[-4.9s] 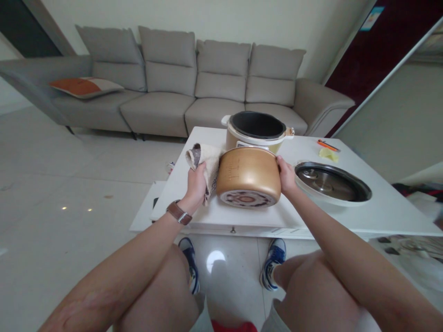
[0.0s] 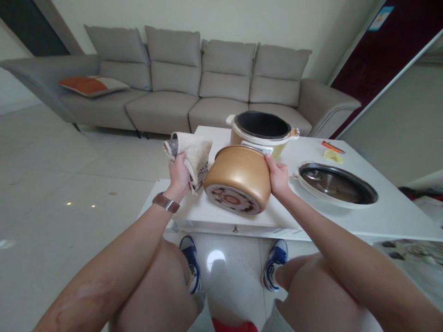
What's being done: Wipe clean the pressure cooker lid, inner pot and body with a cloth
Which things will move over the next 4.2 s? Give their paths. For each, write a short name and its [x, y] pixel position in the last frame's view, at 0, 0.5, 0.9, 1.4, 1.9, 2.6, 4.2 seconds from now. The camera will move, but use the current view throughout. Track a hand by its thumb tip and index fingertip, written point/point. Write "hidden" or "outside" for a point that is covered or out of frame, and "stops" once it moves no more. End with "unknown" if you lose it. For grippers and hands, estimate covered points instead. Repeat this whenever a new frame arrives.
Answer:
gold inner pot: [237, 180] [235, 175] [217, 183] [201, 171] [193, 156] [196, 151] [196, 151]
beige patterned cloth: [191, 157] [179, 158] [151, 156] [138, 152] [144, 154] [157, 154] [155, 155]
gold and white pressure cooker body: [262, 135] [262, 135] [262, 135] [262, 135] [262, 135] [252, 143] [259, 173]
left hand: [185, 153]/[187, 151] [172, 154]/[175, 152] [145, 154]/[147, 151] [132, 155]/[136, 150] [139, 157]/[143, 153] [152, 154]/[155, 152] [155, 155]/[156, 153]
right hand: [266, 154]/[267, 172] [261, 157]/[267, 175] [222, 181]/[241, 189] [203, 176]/[219, 182] [196, 162]/[207, 168] [242, 146]/[245, 131] [276, 195]/[275, 176]

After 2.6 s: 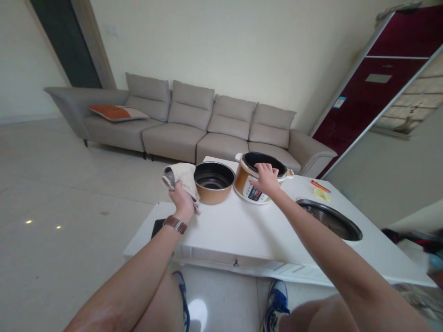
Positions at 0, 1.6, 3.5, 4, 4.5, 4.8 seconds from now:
beige patterned cloth: [183, 181] [177, 181] [321, 217] [260, 190] [263, 188] [265, 186]
gold and white pressure cooker body: [259, 179] [267, 204] [258, 205] [265, 207] stops
left hand: [180, 180]/[181, 179] [178, 181]/[177, 179] [241, 199]/[243, 206] [237, 185]/[235, 192] stops
right hand: [250, 180]/[253, 168] [281, 225]/[279, 208] [341, 218]/[306, 210] [269, 190]/[267, 189] unknown

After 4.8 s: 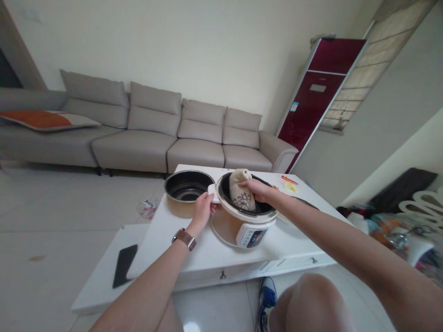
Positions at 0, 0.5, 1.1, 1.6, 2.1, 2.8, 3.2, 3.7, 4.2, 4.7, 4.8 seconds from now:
beige patterned cloth: [242, 190] [248, 194] [238, 195] [242, 187] [248, 194] [232, 189] [246, 192] [232, 188] [248, 191] [233, 182] [231, 185]
right hand: [237, 186]/[233, 185] [251, 194]/[245, 191] [238, 205]/[231, 201] [242, 184]/[238, 179] [256, 195]/[250, 191] [228, 199]/[225, 195] [253, 190]/[246, 190] [228, 191]/[223, 189] [254, 186]/[248, 185] [228, 183]/[222, 180] [228, 188]/[223, 186]

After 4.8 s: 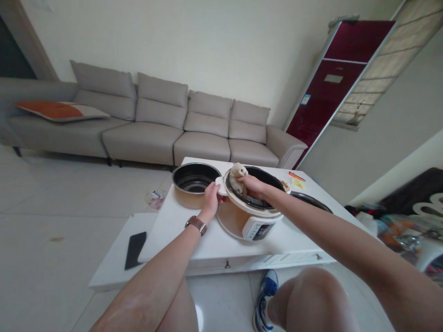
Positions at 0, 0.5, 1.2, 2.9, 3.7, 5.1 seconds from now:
beige patterned cloth: [238, 179] [257, 175] [243, 193] hidden [247, 183] [252, 191]
right hand: [235, 182]/[230, 179] [263, 162]/[259, 161] [249, 206]/[245, 206] unknown

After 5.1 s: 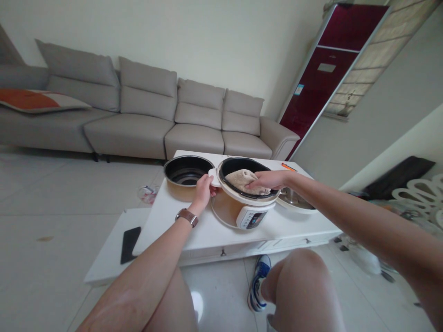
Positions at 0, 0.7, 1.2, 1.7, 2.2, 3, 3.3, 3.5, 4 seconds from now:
beige patterned cloth: [244, 182] [238, 177] [241, 176] [247, 180] [241, 165] [236, 182] [247, 179] [247, 173] [250, 181]
right hand: [246, 193]/[243, 193] [236, 180]/[232, 181] [243, 173]/[242, 177] [248, 181]/[246, 184] [250, 173]/[242, 172] [248, 185]/[241, 188] [251, 174]/[247, 177] [249, 165]/[245, 167] [255, 181]/[251, 182]

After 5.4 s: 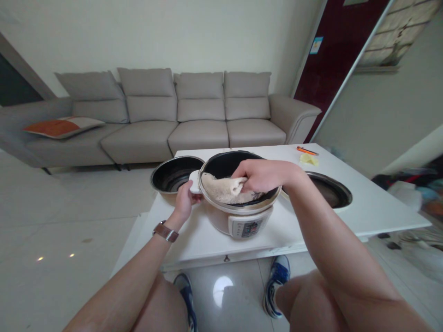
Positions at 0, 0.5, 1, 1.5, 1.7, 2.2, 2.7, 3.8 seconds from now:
beige patterned cloth: [227, 189] [237, 182] [244, 180] [233, 191] [243, 180] [231, 190] [238, 162] [193, 187]
gold and white pressure cooker body: [238, 199] [238, 198] [239, 198] [239, 198] [239, 198] [240, 199] hidden [249, 204]
right hand: [247, 191]/[245, 193] [253, 183]/[247, 186] [260, 175]/[255, 177] [253, 190]/[251, 195] [258, 172]/[253, 176] [241, 196]/[235, 195] [242, 153]/[243, 154] [296, 162]/[294, 161]

